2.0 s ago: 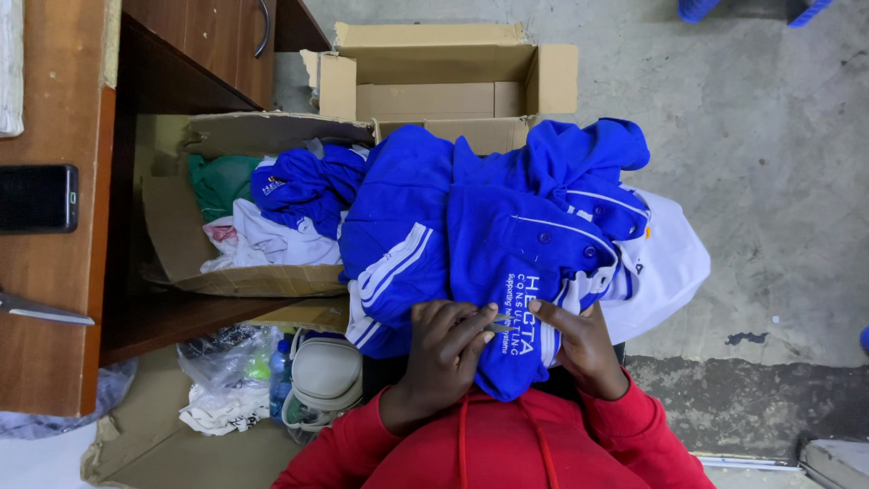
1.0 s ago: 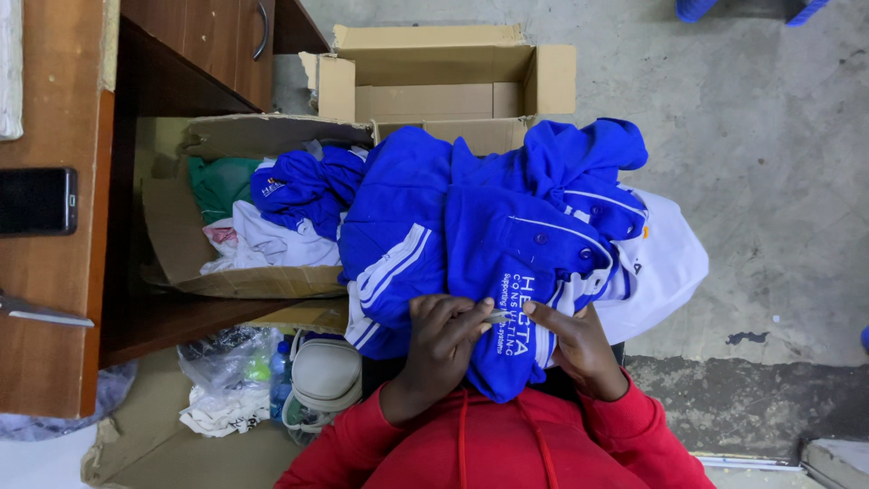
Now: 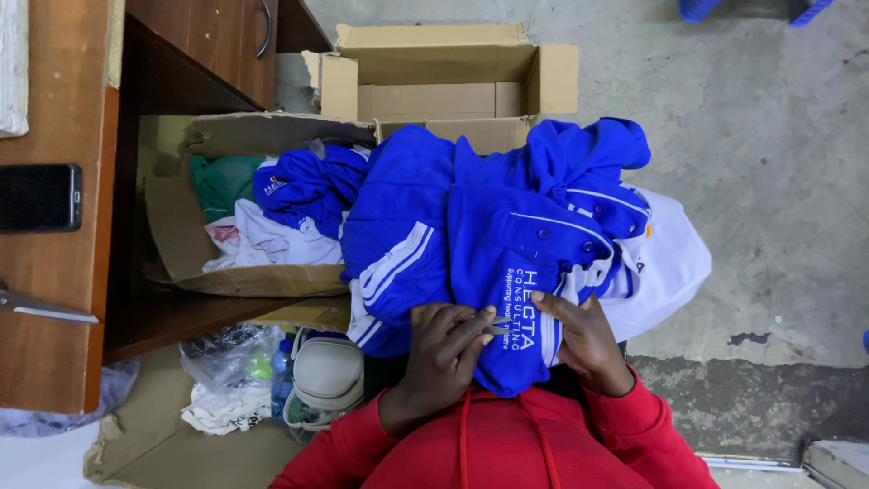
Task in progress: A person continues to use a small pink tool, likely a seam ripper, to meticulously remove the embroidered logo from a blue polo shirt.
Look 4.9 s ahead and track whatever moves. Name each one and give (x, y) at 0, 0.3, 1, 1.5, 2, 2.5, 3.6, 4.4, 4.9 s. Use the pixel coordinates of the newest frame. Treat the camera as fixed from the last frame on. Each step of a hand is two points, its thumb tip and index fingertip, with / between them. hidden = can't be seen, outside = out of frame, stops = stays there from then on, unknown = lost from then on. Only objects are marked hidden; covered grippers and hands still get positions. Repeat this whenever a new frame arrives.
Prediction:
right hand: (536, 328)/(534, 302) (537, 303)/(528, 286) (536, 328)/(531, 305) (538, 326)/(535, 304) (560, 319)/(548, 304) (556, 315)/(544, 304) (559, 319)/(547, 303) (561, 316)/(549, 307) (554, 307)/(535, 299)

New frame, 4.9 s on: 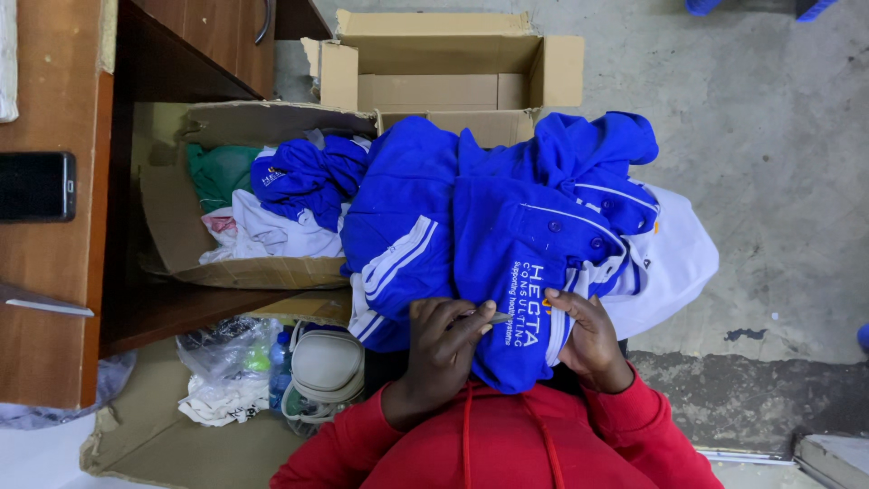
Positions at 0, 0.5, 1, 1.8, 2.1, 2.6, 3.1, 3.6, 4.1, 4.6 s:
left hand: (486, 329)/(493, 313) (489, 330)/(494, 312) (493, 348)/(501, 321) (494, 346)/(501, 321) (497, 344)/(503, 317) (497, 345)/(503, 318) (499, 336)/(507, 321) (497, 334)/(502, 314) (492, 331)/(506, 317) (490, 323)/(493, 300)
right hand: (556, 302)/(536, 294) (561, 311)/(551, 300) (545, 307)/(539, 286) (538, 298)/(541, 259) (536, 296)/(536, 266) (537, 298)/(534, 274) (534, 296)/(534, 266) (535, 297)/(532, 269) (534, 297)/(538, 265) (524, 315)/(512, 291)

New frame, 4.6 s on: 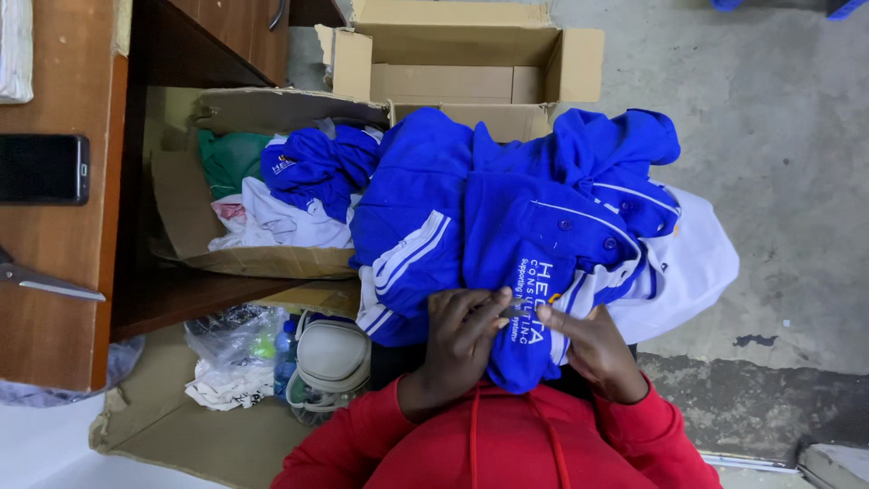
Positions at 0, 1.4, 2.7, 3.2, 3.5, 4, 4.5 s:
small pink thread snips: (509, 311) (515, 324) (519, 339) stops
left hand: (502, 322)/(507, 299) (509, 335)/(513, 315) (513, 351)/(519, 327) (511, 348)/(518, 323) (507, 339)/(520, 325) (511, 336)/(521, 323) (515, 348)/(526, 322)
right hand: (536, 314)/(525, 290) (545, 302)/(550, 274) (554, 317)/(545, 299) (541, 327)/(542, 296) (546, 297)/(544, 293) (544, 298)/(543, 284) (533, 385)/(508, 359)

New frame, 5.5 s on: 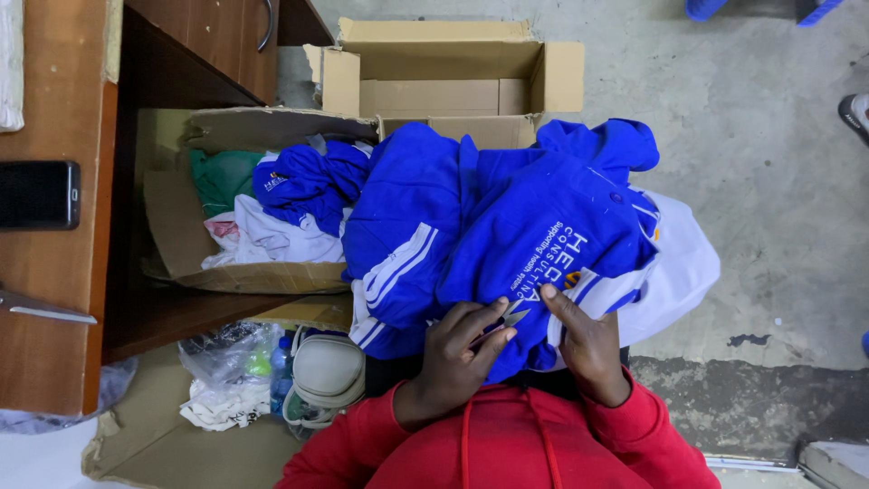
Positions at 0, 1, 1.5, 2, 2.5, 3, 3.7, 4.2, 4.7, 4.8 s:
small pink thread snips: (506, 322) (511, 322) (506, 317) (505, 314) (497, 307) (503, 304) (503, 314) (502, 311) stops
left hand: (512, 339)/(505, 308) (514, 339)/(509, 313) (509, 336)/(502, 307) (508, 333)/(504, 314) (500, 331)/(493, 300) (499, 317)/(507, 295) (502, 328)/(516, 306) (499, 324)/(516, 303) stops
right hand: (554, 313)/(550, 292) (537, 301)/(542, 296) (539, 301)/(549, 305) (544, 322)/(538, 303) (543, 302)/(545, 286) (554, 317)/(551, 300) (535, 300)/(537, 309) (539, 305)/(540, 313) (537, 301)/(536, 304) (538, 300)/(536, 301)

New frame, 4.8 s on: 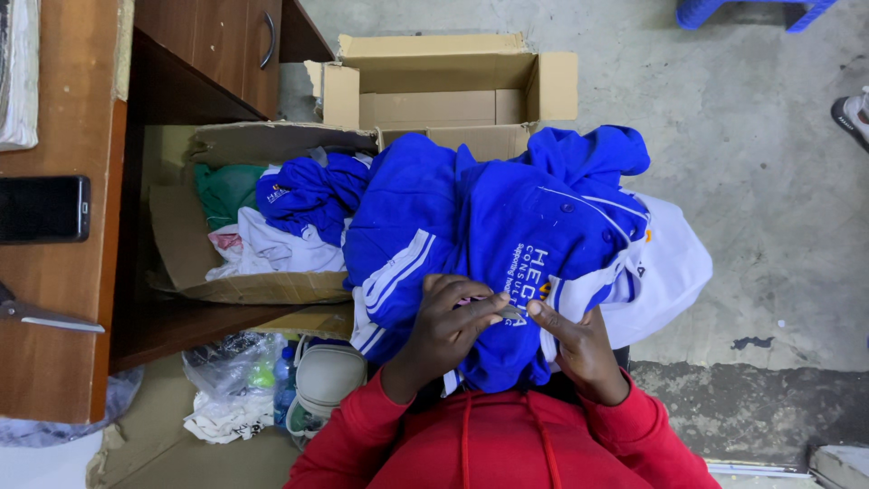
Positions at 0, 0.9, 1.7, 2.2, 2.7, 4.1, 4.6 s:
small pink thread snips: (501, 310) (499, 315) (500, 304) (502, 305) (500, 305) (516, 327) (514, 327)
left hand: (502, 324)/(510, 306) (494, 327)/(501, 306) (500, 316)/(504, 290) (501, 317)/(510, 290) (499, 319)/(509, 301) (521, 346)/(517, 314) (517, 345)/(515, 315)
right hand: (532, 302)/(531, 303) (533, 297)/(529, 289) (535, 296)/(532, 277) (530, 292)/(529, 277) (532, 300)/(526, 278) (570, 282)/(551, 254) (568, 282)/(549, 247)

